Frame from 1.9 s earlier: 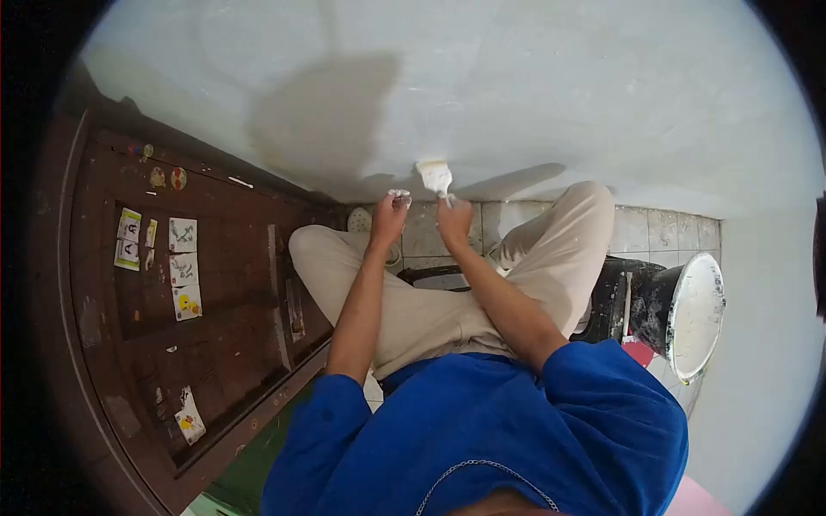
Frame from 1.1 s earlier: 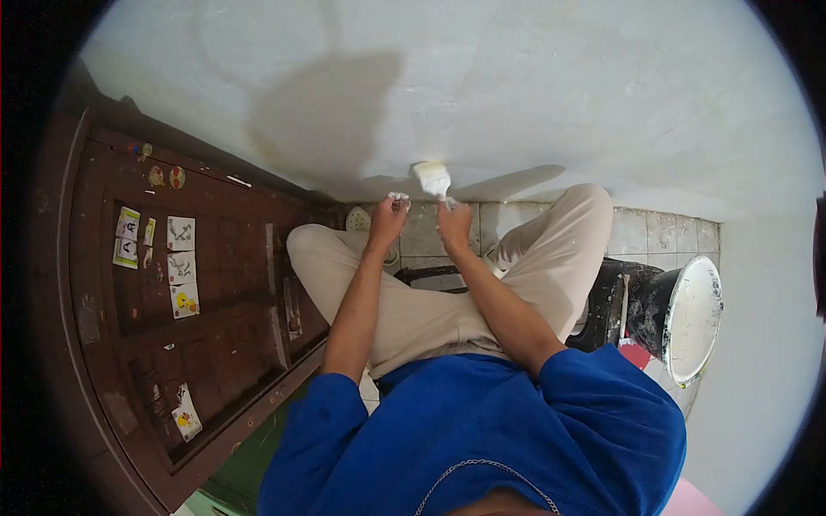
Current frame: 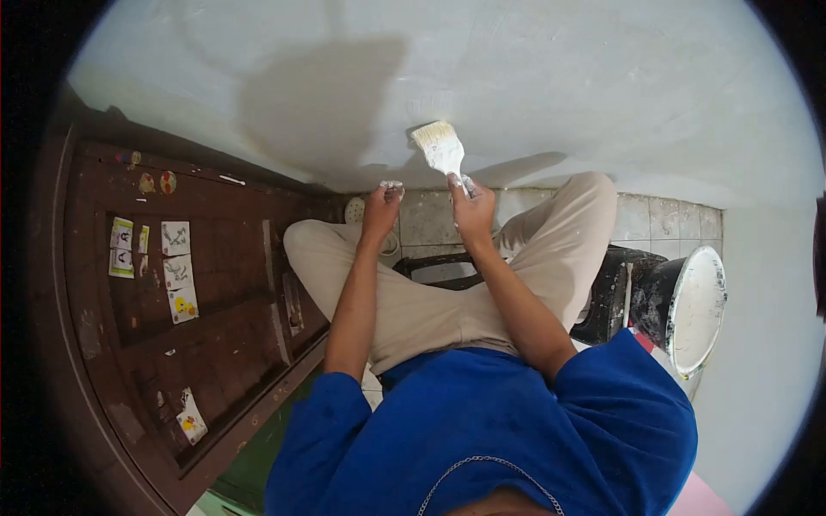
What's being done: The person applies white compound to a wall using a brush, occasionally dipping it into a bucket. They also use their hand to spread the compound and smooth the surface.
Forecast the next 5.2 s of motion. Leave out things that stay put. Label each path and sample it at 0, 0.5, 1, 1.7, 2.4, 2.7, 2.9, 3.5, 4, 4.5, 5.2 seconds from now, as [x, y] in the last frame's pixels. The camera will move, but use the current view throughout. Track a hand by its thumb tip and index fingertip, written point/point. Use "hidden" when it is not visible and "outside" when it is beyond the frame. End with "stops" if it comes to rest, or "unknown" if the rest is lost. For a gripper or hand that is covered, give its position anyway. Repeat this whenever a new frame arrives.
wide paintbrush coated in white: [444, 152] [439, 142] [442, 123] [451, 88] [459, 91] [458, 147] [504, 88] [494, 82] [453, 137] [434, 162] [440, 179]
right hand: [453, 175]/[450, 195] [449, 172]/[445, 180] [449, 157]/[441, 178] [460, 128]/[448, 149] [466, 129]/[452, 152] [461, 170]/[455, 188] [507, 134]/[490, 156] [505, 121]/[490, 140] [460, 167]/[460, 179] [441, 181]/[440, 200] [443, 193]/[445, 203]

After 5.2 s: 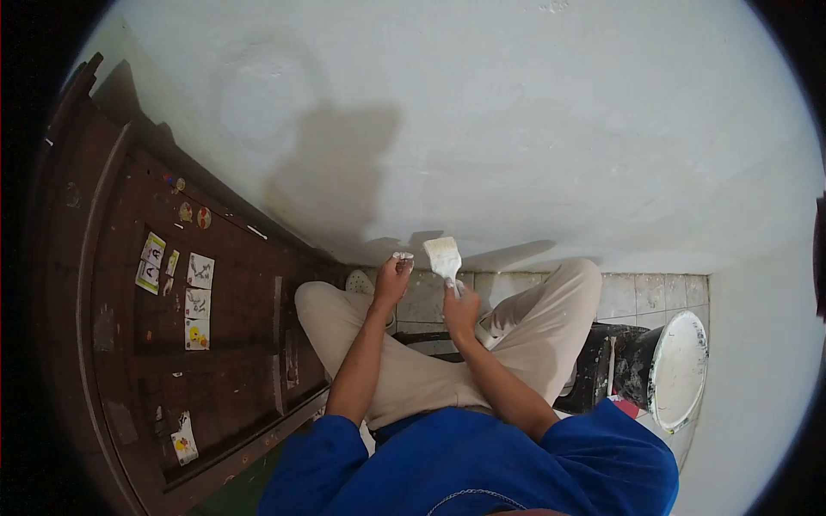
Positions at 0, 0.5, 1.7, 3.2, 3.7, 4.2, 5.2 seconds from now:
wide paintbrush coated in white: [445, 261] [469, 180] [433, 226] [579, 169] [652, 282] [672, 374] [671, 391]
left hand: [410, 261]/[409, 260] [416, 263]/[414, 259] [409, 264]/[409, 260] [414, 265]/[415, 263] [479, 281]/[480, 276] [647, 378]/[663, 363] [631, 391]/[652, 378]
right hand: [447, 273]/[448, 283] [469, 212]/[462, 221] [440, 251]/[439, 262] [580, 206]/[566, 208] [650, 310]/[638, 311] [676, 386]/[676, 392] [676, 406]/[677, 407]

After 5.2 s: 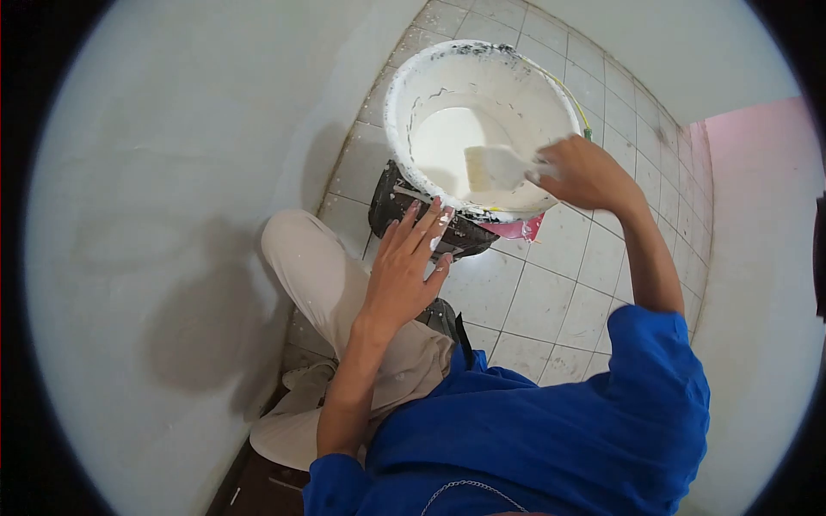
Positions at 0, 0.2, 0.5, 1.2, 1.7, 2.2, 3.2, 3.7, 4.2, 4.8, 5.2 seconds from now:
wide paintbrush coated in white: [506, 169] [527, 186] [546, 171] [190, 350] [235, 422] [220, 441] [221, 438] [224, 443] [233, 436] [228, 410] [231, 405]
left hand: [446, 257]/[447, 212] [446, 259]/[446, 214] [439, 274]/[442, 234] [235, 407]/[231, 401] [247, 423]/[249, 420] [244, 428]/[248, 423] [241, 434]/[240, 428] [239, 434]/[239, 428] [238, 439]/[238, 432] [241, 433]/[240, 426] [238, 426]/[239, 419]
right hand: [538, 175]/[544, 167] [562, 214]/[561, 199] [564, 196]/[571, 201] [221, 370]/[228, 359] [248, 425]/[260, 427] [235, 444]/[251, 447] [235, 440]/[249, 443] [234, 443]/[246, 445] [239, 437]/[250, 438] [238, 413]/[250, 415] [239, 409]/[250, 412]

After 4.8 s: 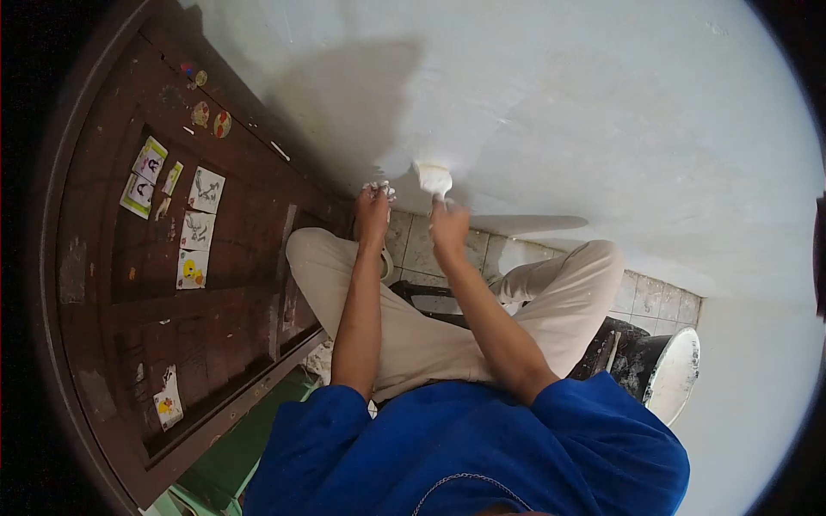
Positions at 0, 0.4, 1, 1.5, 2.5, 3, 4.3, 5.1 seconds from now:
wide paintbrush coated in white: [436, 183] [450, 191] [472, 172] [496, 166] [457, 217] [454, 172] [444, 167] [473, 210]
left hand: [382, 185]/[386, 184] [394, 184]/[398, 185] [409, 197]/[408, 198] [412, 196]/[411, 196] [400, 193]/[400, 194] stops
right hand: [435, 197]/[430, 213] [447, 203]/[443, 217] [476, 192]/[466, 206] [499, 194]/[488, 211] [455, 229]/[456, 239] [455, 197]/[452, 209] [445, 194]/[445, 204] [472, 224]/[469, 239]

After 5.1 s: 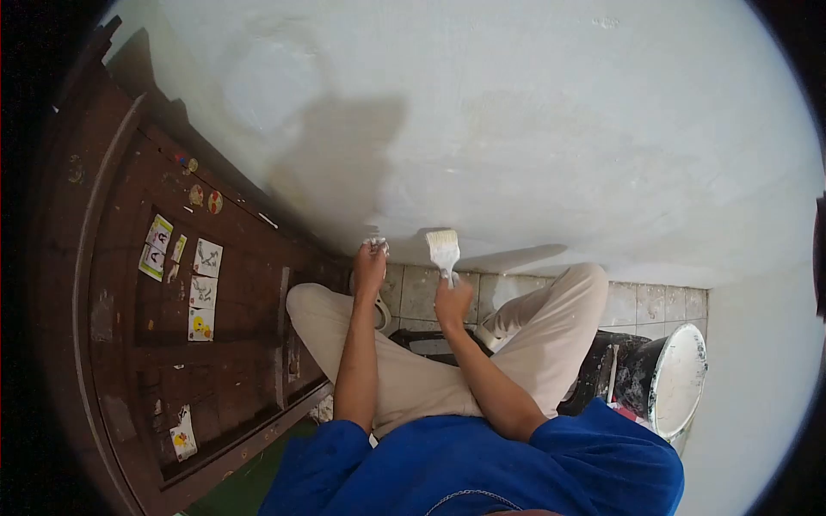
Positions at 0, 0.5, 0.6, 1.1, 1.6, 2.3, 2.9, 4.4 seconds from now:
wide paintbrush coated in white: [445, 254] [455, 194] [439, 233] [495, 165] [546, 234] [710, 388] [658, 387] [668, 415]
left hand: [381, 244]/[382, 246] [385, 245]/[386, 246] [384, 246]/[385, 244] [388, 245]/[387, 246] [412, 257]/[407, 255] [607, 313]/[612, 306] [630, 401]/[649, 382] [629, 395]/[649, 379]
right hand: [445, 268]/[445, 281] [453, 225]/[448, 235] [439, 258]/[440, 262] [493, 208]/[477, 214] [549, 269]/[541, 274] [701, 403]/[693, 409] [659, 402]/[661, 402] [659, 433]/[656, 438]

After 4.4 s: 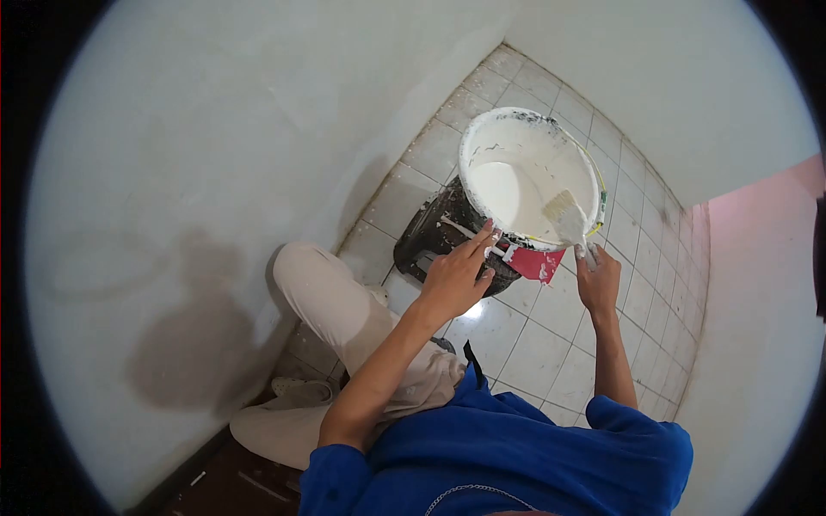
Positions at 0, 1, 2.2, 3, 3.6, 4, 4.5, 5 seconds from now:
wide paintbrush coated in white: [569, 222] [530, 212] [558, 157] [211, 404] [223, 419] stops
left hand: [490, 273]/[493, 234] [494, 273]/[493, 236] [261, 333]/[258, 316] [236, 411]/[238, 407] [232, 431]/[234, 424] stops
right hand: [579, 250]/[584, 253] [543, 214]/[553, 209] [574, 190]/[557, 185] [232, 414]/[237, 415] [235, 427]/[247, 429] [234, 430]/[246, 435] [230, 430]/[243, 433] [229, 425]/[242, 430]

